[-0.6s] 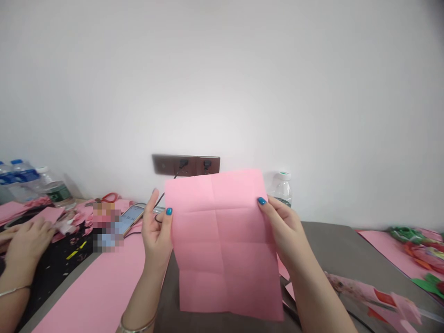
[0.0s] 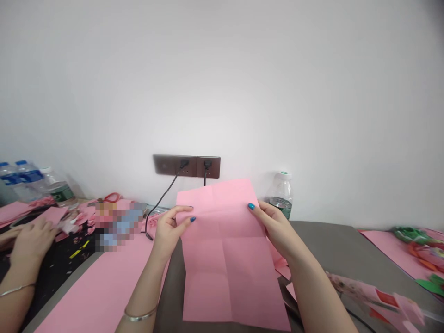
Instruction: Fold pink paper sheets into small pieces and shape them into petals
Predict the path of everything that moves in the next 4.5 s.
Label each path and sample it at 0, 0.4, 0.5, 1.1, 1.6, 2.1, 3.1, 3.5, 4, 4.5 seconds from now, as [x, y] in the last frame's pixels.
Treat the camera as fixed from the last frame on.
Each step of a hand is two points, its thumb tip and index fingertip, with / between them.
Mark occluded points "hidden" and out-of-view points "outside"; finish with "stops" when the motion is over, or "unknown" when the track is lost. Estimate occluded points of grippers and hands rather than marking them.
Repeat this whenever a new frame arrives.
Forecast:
creased pink paper sheet: [225, 250] [230, 254] [230, 252] [228, 264] [231, 285] [220, 295] [218, 284] [211, 289] [230, 289] [253, 274]
left hand: [193, 216]/[192, 209] [194, 217]/[193, 212] [193, 216]/[194, 213] [194, 217]/[195, 219] [200, 243]/[198, 248] [202, 245]/[200, 248] [194, 231]/[193, 236] [203, 236]/[208, 239] [197, 236]/[200, 244] [186, 218]/[192, 218]
right hand: [248, 203]/[238, 203] [250, 202]/[247, 207] [250, 202]/[250, 210] [249, 206]/[252, 202] [251, 238]/[243, 229] [216, 245]/[210, 252] [233, 226]/[225, 225] [221, 237]/[213, 243] [233, 235]/[227, 243] [257, 225]/[256, 234]

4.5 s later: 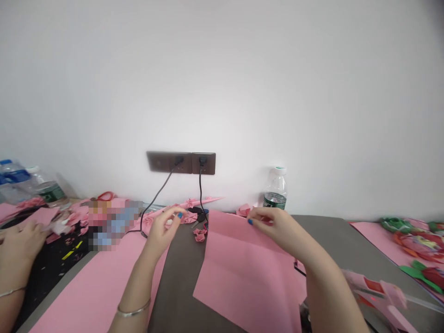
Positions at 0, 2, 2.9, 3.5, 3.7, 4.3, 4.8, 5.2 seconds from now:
creased pink paper sheet: [248, 268] [221, 282] [225, 303] [221, 297] [219, 290] [223, 283] [223, 281] [217, 257]
left hand: [182, 215]/[188, 215] [194, 221]/[206, 227] [208, 254]/[199, 258] [205, 249]/[192, 256] [195, 238]/[188, 238] [197, 221]/[193, 223] [194, 225]/[196, 221] [181, 208]/[183, 202]
right hand: [253, 219]/[252, 229] [223, 240]/[222, 237] [202, 261]/[222, 263] [203, 257]/[220, 262] [209, 240]/[223, 250] [215, 224]/[228, 237] [217, 222]/[228, 236] [244, 207]/[253, 221]

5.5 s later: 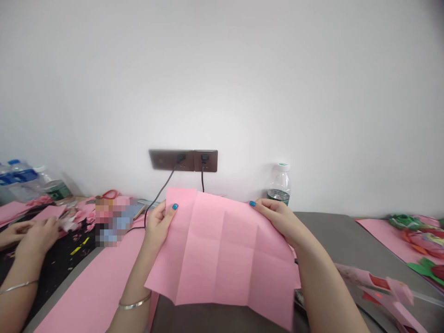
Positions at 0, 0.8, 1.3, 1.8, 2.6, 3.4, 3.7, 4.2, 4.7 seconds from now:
creased pink paper sheet: [223, 254] [224, 267] [224, 268] [223, 269] [228, 286] [238, 281] [237, 281] stops
left hand: [180, 205]/[182, 201] [194, 212]/[199, 212] [193, 214]/[198, 209] [193, 216]/[197, 215] [208, 241]/[216, 237] [213, 230]/[214, 222] [214, 229]/[217, 225] [212, 228]/[213, 221] [209, 226]/[212, 225]
right hand: [249, 203]/[262, 217] [221, 207]/[235, 221] [222, 207]/[238, 221] [223, 209]/[237, 223] [236, 238]/[243, 254] [227, 226]/[238, 233] [226, 225]/[245, 227] [225, 224]/[243, 228] [225, 221]/[242, 230]

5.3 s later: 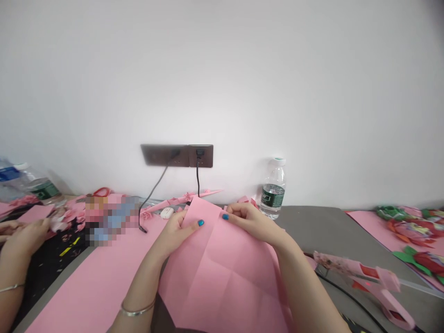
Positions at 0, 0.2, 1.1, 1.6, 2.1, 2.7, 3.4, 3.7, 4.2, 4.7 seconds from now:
creased pink paper sheet: [228, 273] [227, 273] [226, 272] [221, 304] outside outside outside stops
left hand: [203, 218]/[203, 224] [201, 218]/[199, 226] [199, 224]/[198, 223] [185, 255]/[187, 254] [175, 310]/[171, 278] [184, 314]/[192, 278] [184, 314]/[191, 279] [182, 315]/[191, 279] [185, 316]/[191, 281] [186, 317]/[194, 282]
right hand: [222, 215]/[238, 225] [223, 214]/[237, 224] [227, 209]/[234, 219] [227, 212]/[218, 202] outside/[208, 293] [202, 325]/[200, 283] [203, 323]/[200, 284] [204, 322]/[201, 282] [275, 316]/[267, 281] [298, 306]/[296, 275]

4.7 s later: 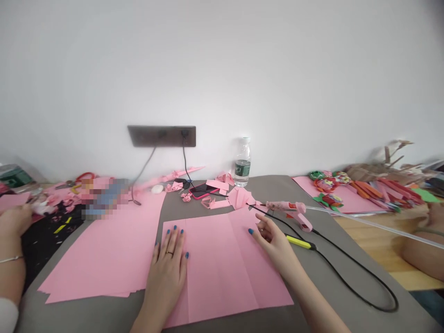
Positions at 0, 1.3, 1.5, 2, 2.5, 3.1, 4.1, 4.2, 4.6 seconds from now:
left hand: [181, 253]/[185, 233] [193, 254]/[191, 231] [193, 254]/[188, 229] [195, 254]/[187, 228] [195, 254]/[187, 228] [195, 254]/[187, 229] [185, 255]/[183, 230] [186, 256]/[183, 231] [196, 267]/[188, 238]
right hand: [252, 227]/[254, 215] [251, 226]/[254, 237] [253, 227]/[251, 230] [254, 228]/[251, 230] [254, 231]/[251, 233] [254, 239]/[250, 241] stops

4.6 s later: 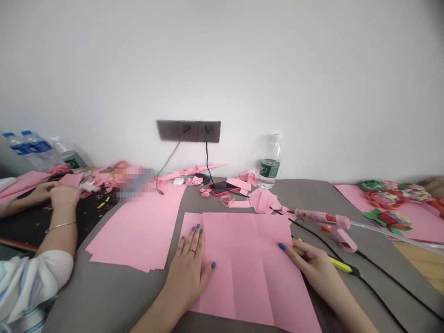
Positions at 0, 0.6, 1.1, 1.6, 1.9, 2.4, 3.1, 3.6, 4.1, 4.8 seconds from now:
creased pink paper sheet: [241, 263] [241, 265] [241, 264] [244, 260] [245, 260] [245, 260] [245, 257] [247, 255] stops
left hand: [210, 260]/[205, 231] [210, 260]/[205, 231] [207, 259]/[202, 230] [210, 264]/[205, 236] [212, 265]/[207, 236] [213, 267]/[207, 235] [208, 269]/[205, 240] [212, 267]/[210, 238] stops
right hand: [280, 246]/[273, 246] [282, 249]/[280, 256] unknown

